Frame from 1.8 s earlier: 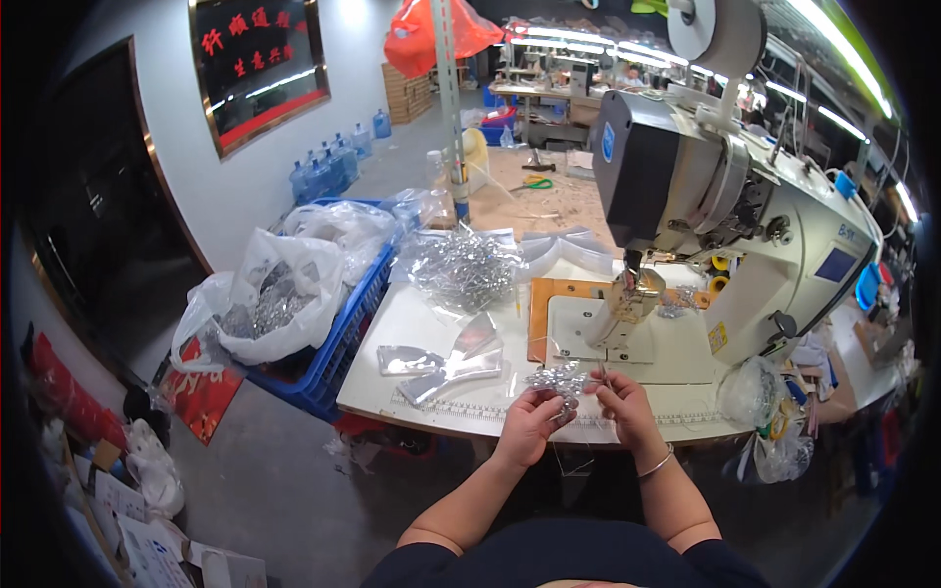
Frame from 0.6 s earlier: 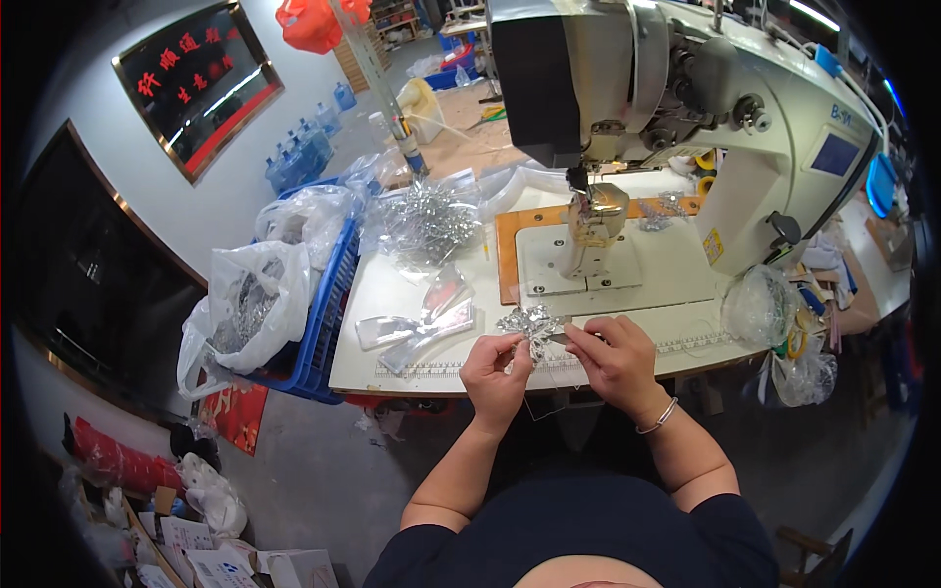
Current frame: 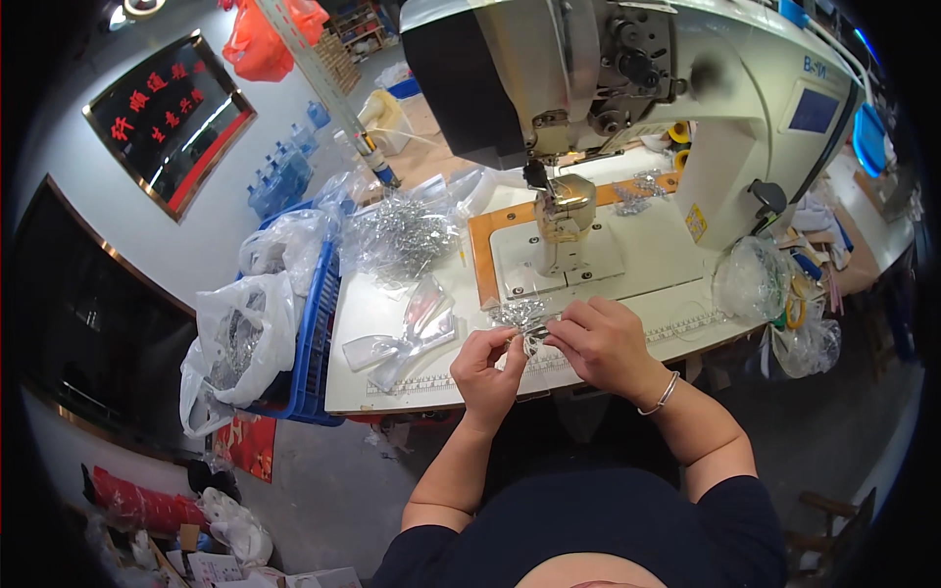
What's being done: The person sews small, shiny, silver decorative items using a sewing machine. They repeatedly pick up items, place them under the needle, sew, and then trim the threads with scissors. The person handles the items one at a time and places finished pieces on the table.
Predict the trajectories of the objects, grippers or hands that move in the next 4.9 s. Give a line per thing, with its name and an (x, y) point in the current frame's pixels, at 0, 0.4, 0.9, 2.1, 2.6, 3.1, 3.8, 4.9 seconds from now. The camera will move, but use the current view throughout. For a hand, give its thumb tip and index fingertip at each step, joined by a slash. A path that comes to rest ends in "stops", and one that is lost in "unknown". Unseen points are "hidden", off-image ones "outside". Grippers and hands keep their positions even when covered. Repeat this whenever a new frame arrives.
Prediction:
silver rhinestone ornament on clear strap: (523, 319) (527, 320) (526, 319) (553, 331) (548, 330) (551, 334) (546, 333) (536, 333)
green and blue thread snips: (545, 334) (545, 332) (552, 332) (589, 298) (575, 332) (569, 333) (563, 325) (606, 293)
left hand: (517, 339)/(513, 332) (517, 337)/(515, 330) (519, 343)/(513, 331) (542, 353)/(545, 352) (536, 355)/(543, 352) (536, 356)/(540, 352) (540, 354)/(544, 351) (526, 345)/(517, 341)
right hand: (556, 342)/(556, 328) (558, 341)/(558, 327) (567, 338)/(570, 324) (573, 309)/(567, 306) (584, 336)/(583, 320) (581, 336)/(577, 322) (580, 335)/(571, 323) (605, 310)/(600, 289)

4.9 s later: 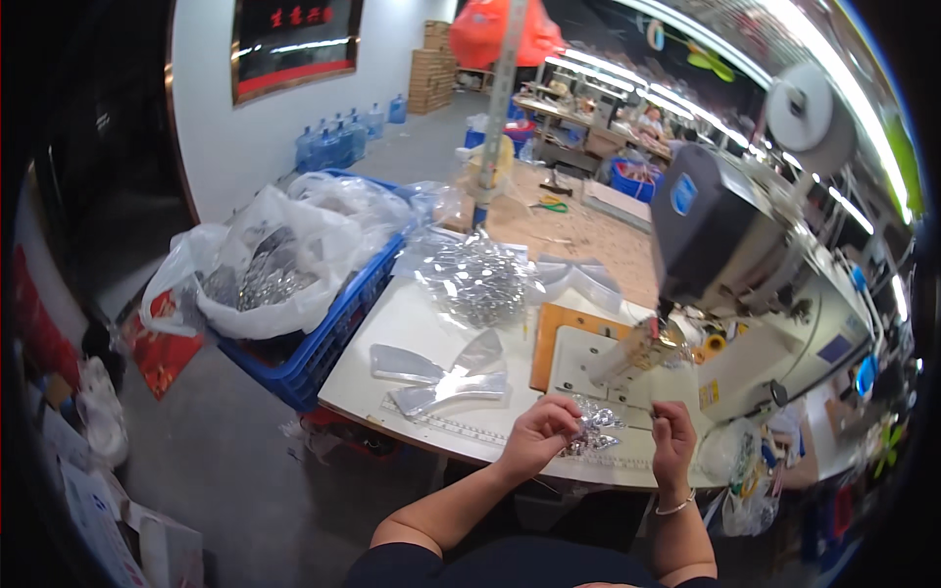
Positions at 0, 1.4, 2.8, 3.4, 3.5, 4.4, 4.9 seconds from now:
silver rhinestone ornament on clear strap: (591, 426) (553, 446) (575, 431) (565, 420) (564, 421) (567, 421) (598, 422)
green and blue thread snips: (654, 416) (577, 438) (656, 441) (641, 440) (641, 440) (639, 428) (656, 434)
left hand: (574, 433)/(574, 426) (543, 431)/(558, 427) (558, 435)/(568, 411) (541, 413)/(565, 400) (542, 412)/(566, 399) (546, 418)/(562, 394) (551, 441)/(534, 400)
right hand: (640, 428)/(646, 411) (579, 450)/(583, 436) (579, 449)/(584, 439) (635, 452)/(641, 436) (640, 451)/(642, 437) (621, 434)/(635, 423) (619, 428)/(603, 411)

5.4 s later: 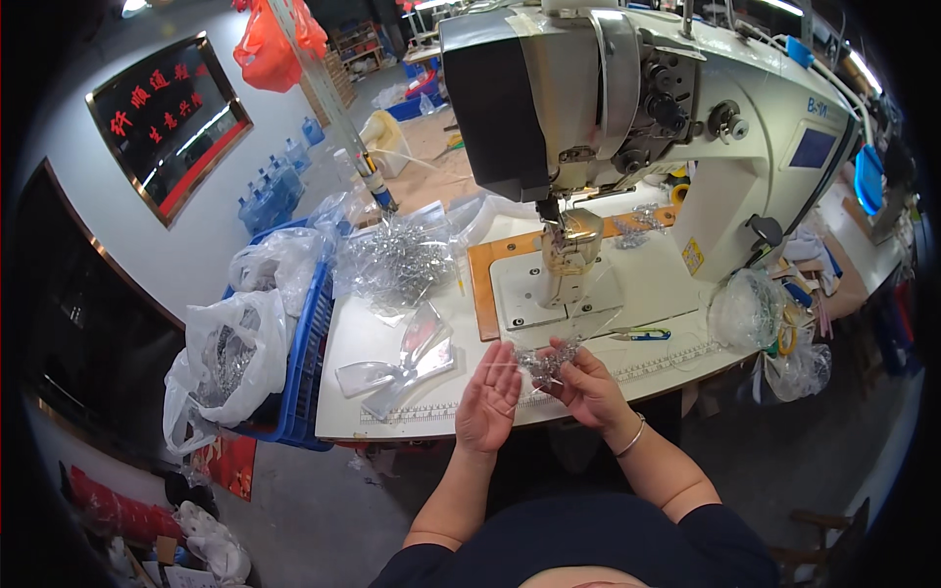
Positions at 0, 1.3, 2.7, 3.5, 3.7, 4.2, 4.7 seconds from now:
green and blue thread snips: (641, 335) (641, 335) (647, 327) (680, 312) stops
clear plastic strap: hidden hidden (401, 366) (399, 367) (402, 365) (395, 369) (310, 394)
left hand: (483, 378)/(496, 346) (482, 338)/(503, 320) (418, 353)/(405, 344) (411, 355)/(405, 354) (419, 341)/(407, 344) (401, 338)/(402, 343) (295, 409)/(303, 406)
right hand: (566, 366)/(552, 339) (585, 350)/(571, 328) (658, 339)/(655, 328) (554, 357)/(549, 344) (468, 337)/(466, 325) (429, 353)/(424, 329) (454, 385)/(443, 355)

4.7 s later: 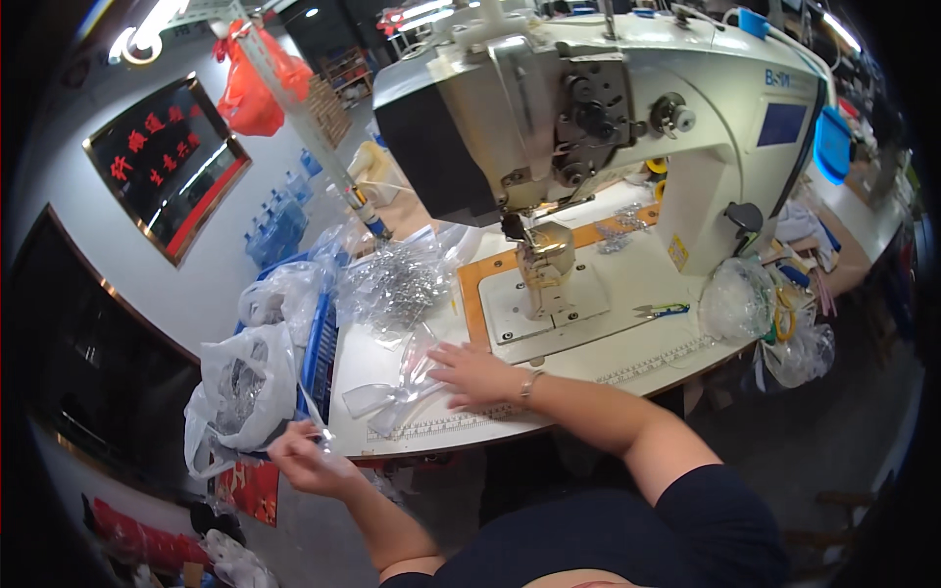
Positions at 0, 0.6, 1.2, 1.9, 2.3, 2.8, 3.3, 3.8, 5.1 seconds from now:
silver rhinestone ornament: (615, 235) (613, 238) (639, 334) (646, 316) (646, 316) (646, 316) (645, 314) (630, 332) (490, 405)
clear plastic strap: (316, 419) (542, 378) (529, 378) (536, 382) (521, 393) (544, 383) (536, 380) stops
left hand: (302, 432)/(309, 429) (575, 452)/(570, 407) (561, 413)/(558, 387) (582, 400)/(581, 396) (454, 364)/(464, 362) (427, 394)/(418, 382) (576, 458)/(585, 428) (580, 440)/(563, 388) (492, 408)/(503, 396)
right hand: (452, 402)/(440, 374) (611, 248)/(612, 240) (656, 319)/(646, 321) (612, 410)/(612, 403) (576, 434)/(574, 404) (585, 437)/(580, 407) (653, 321)/(650, 297) (629, 351)/(615, 333) (568, 406)/(554, 382)

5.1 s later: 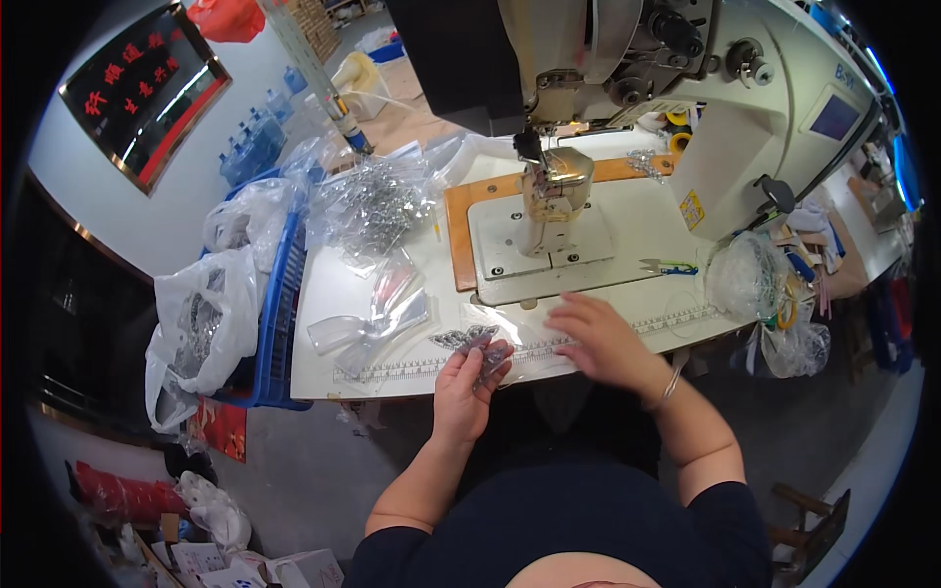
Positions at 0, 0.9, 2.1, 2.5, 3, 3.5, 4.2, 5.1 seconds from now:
silver rhinestone ornament: (473, 348) (541, 341) (538, 325) (535, 328) (536, 330) (538, 333) (530, 325) (540, 335)
left hand: (476, 352)/(489, 339) (536, 353)/(549, 322) (536, 349)/(538, 323) (534, 352)/(539, 327) (532, 356)/(537, 334) (533, 357)/(538, 337) (532, 344)/(527, 334) (537, 357)/(535, 341)
right hand: (561, 359)/(549, 330) (554, 336)/(558, 299) (558, 330)/(571, 289) (553, 329)/(568, 298) (554, 333)/(569, 304) (557, 337)/(569, 308) (559, 345)/(574, 327) (556, 351)/(549, 326)

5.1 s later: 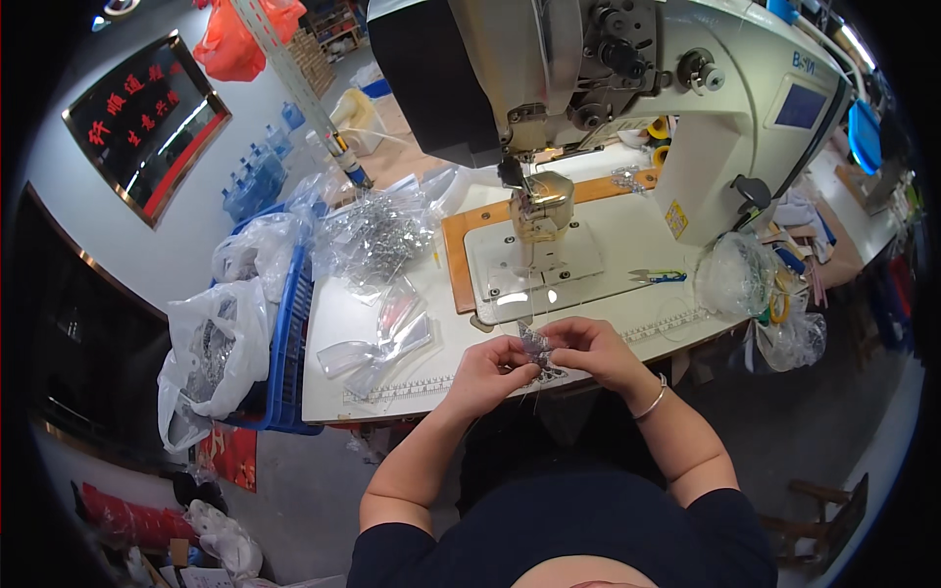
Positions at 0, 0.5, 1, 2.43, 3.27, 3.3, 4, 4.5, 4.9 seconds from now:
silver rhinestone ornament: (537, 350) (541, 358) (552, 302) (506, 341) (507, 348) stops
clear plastic strap: (534, 331) (536, 347) (540, 286) (506, 338) (506, 343) stops
left hand: (535, 370)/(533, 356) (539, 373)/(537, 360) (541, 370)/(509, 311) (506, 350)/(505, 325) (490, 351)/(507, 328) (486, 350)/(508, 328) (482, 350)/(508, 328) (485, 354)/(510, 330) (489, 357)/(509, 330)
right hand: (552, 363)/(544, 340) (544, 355)/(541, 330) (568, 330)/(562, 313) (524, 342)/(537, 319) (527, 344)/(534, 324) stops

